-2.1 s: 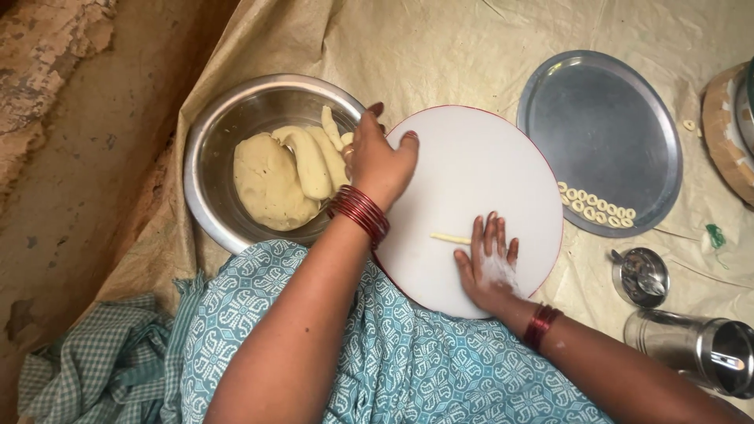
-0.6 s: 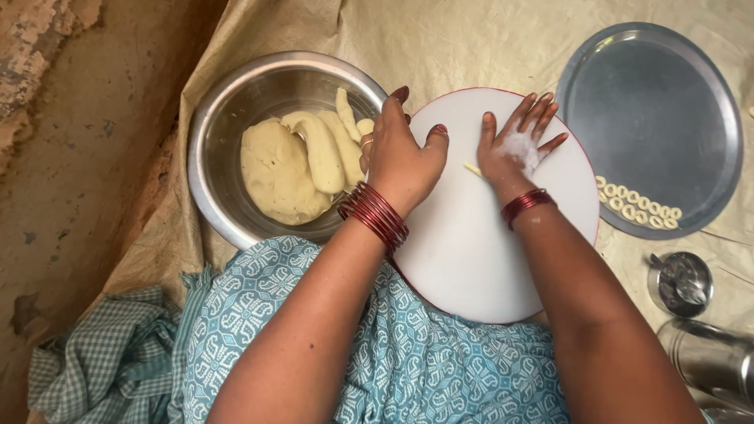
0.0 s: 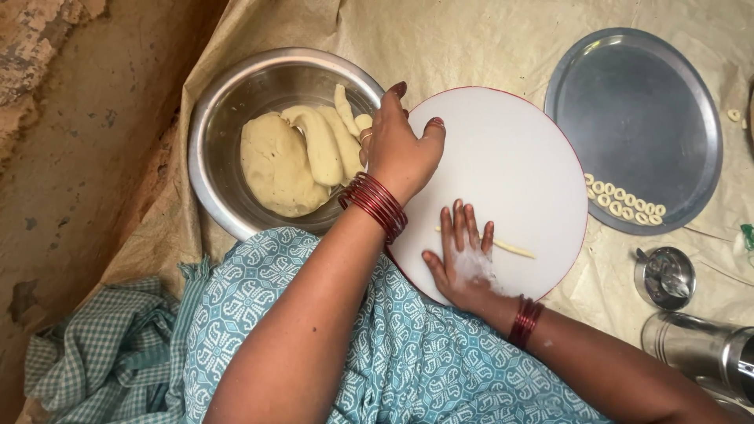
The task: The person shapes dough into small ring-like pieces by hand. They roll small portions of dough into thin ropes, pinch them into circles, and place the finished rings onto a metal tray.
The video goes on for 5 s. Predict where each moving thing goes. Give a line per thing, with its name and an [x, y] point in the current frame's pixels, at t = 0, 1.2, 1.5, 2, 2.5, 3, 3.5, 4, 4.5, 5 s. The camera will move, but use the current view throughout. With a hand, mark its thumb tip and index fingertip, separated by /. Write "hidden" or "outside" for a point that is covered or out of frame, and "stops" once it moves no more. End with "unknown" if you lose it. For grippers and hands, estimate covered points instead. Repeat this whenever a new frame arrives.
thin dough rope: [500, 245] [482, 230] [468, 225] [482, 185] [466, 231] [482, 179] [472, 232] [461, 178] [506, 247] [537, 216]
right hand: [426, 249]/[449, 206] [504, 189]/[533, 162] [475, 221]/[509, 189] [506, 135]/[546, 114] [477, 233]/[507, 199] [504, 133]/[537, 109] [461, 237]/[487, 196] [470, 122]/[511, 94] [431, 249]/[452, 205] [443, 132]/[486, 100]

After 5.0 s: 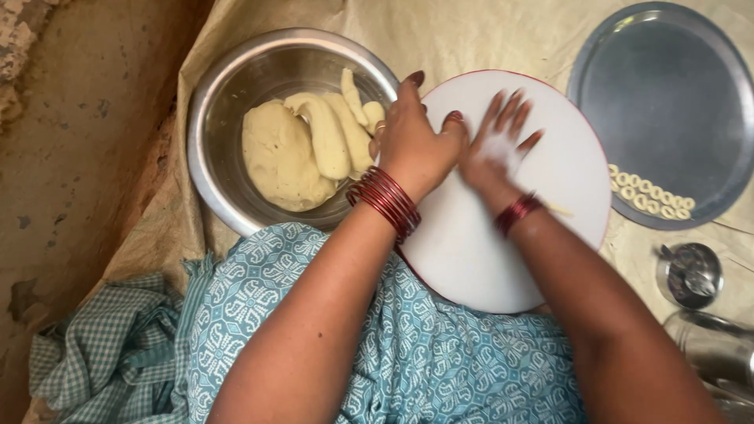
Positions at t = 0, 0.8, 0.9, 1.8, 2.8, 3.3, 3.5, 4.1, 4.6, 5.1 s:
thin dough rope: [556, 210] [498, 226] [501, 211] [495, 214] [482, 200] [507, 227] [522, 199] [523, 239] [498, 232] [507, 237]
left hand: [456, 119]/[413, 77] [450, 116]/[410, 74] [451, 113]/[411, 71] [450, 111]/[409, 66] [450, 120]/[410, 76] [451, 114]/[410, 72] [452, 115]/[410, 73] [447, 114]/[410, 74] [433, 200]/[434, 191] [435, 207]/[427, 203]
right hand: [458, 119]/[505, 84] [414, 206]/[451, 162] [426, 174]/[467, 127] [538, 177]/[574, 147] [502, 194]/[528, 156] [426, 237]/[458, 193] [451, 146]/[498, 115] [438, 238]/[471, 188] [531, 224]/[568, 190] [548, 199]/[574, 166]

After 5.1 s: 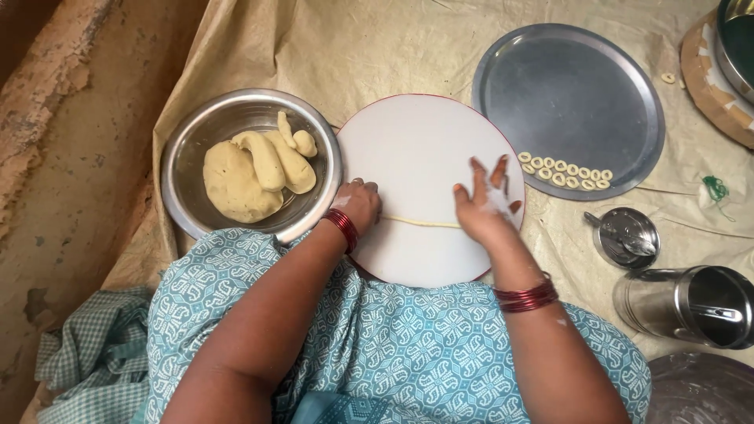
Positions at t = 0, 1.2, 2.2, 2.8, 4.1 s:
thin dough rope: [431, 224] [467, 227] [428, 225] stops
small dough ring: hidden hidden [385, 202] [397, 193] [416, 187]
left hand: [377, 213]/[372, 212] [398, 215]/[392, 222] [391, 179]/[392, 188] [398, 176]/[399, 187] [407, 191]/[412, 176]
right hand: [457, 185]/[476, 157] [402, 221]/[399, 212] [404, 211]/[404, 208] [400, 210]/[396, 200] [424, 190]/[423, 181]

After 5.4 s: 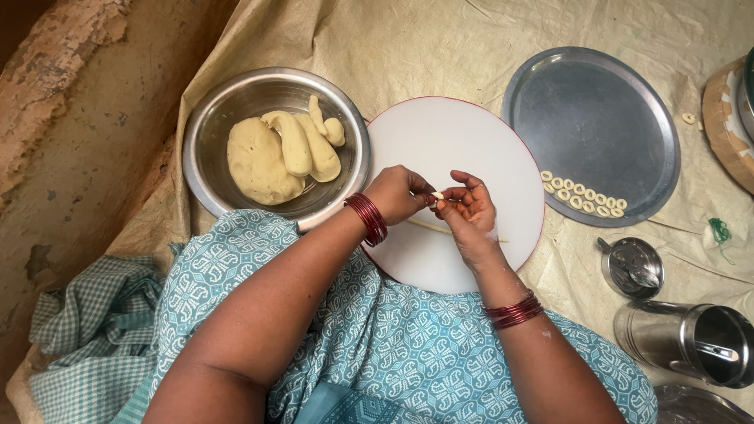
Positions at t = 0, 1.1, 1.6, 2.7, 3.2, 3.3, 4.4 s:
left hand: [432, 201]/[430, 194] [433, 199]/[429, 200] [432, 198]/[432, 200] [387, 231]/[394, 200] [418, 225]/[417, 223] [428, 222]/[425, 219] [425, 187]/[424, 192]
right hand: [438, 203]/[451, 174] [444, 201]/[455, 172] [446, 198]/[457, 173] [466, 197]/[467, 189] [446, 222]/[442, 210] [438, 232]/[437, 218] [427, 217]/[418, 204]

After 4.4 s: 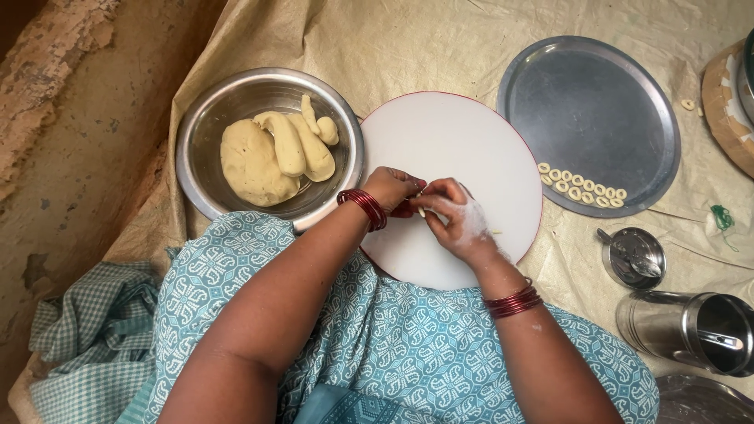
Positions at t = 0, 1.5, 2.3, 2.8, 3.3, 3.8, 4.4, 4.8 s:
small dough ring: [421, 203] [436, 190] [438, 189] [433, 191] [433, 191] [434, 191] [454, 192] [466, 193]
left hand: [421, 183]/[421, 188] [429, 192]/[442, 179] [430, 186]/[433, 181] [431, 192]/[428, 190] [432, 189]/[429, 189] [432, 173]/[426, 193] [413, 205]/[404, 197] [409, 204]/[404, 199]
right hand: [424, 213]/[414, 200] [441, 191]/[437, 187] [437, 195]/[448, 168] [436, 198]/[446, 168] [439, 196]/[449, 166] [440, 195]/[450, 166] [467, 206]/[481, 180] [459, 224]/[464, 214]

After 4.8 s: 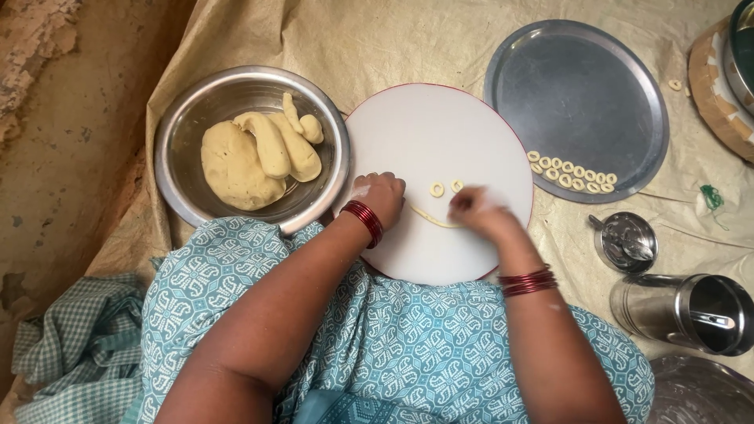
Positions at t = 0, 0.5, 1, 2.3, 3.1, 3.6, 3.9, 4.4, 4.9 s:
thin dough rope: [441, 224] [431, 217] [434, 200] hidden [441, 227] stops
small dough ring: hidden hidden hidden [413, 183] [423, 181] stops
left hand: [399, 199]/[394, 194] [423, 231]/[433, 201] [423, 205]/[425, 210] [408, 174]/[412, 170] [419, 180]/[431, 163] [419, 189]/[416, 185] [416, 183]/[414, 178] [416, 172]/[419, 169] [424, 185]/[421, 183]
right hand: [451, 217]/[456, 206] [440, 223]/[439, 218] [434, 215]/[429, 194] [417, 199]/[413, 189] [430, 184]/[427, 176] [430, 184]/[432, 177] [436, 177]/[434, 172] [440, 179]/[437, 173] [434, 183]/[435, 168]

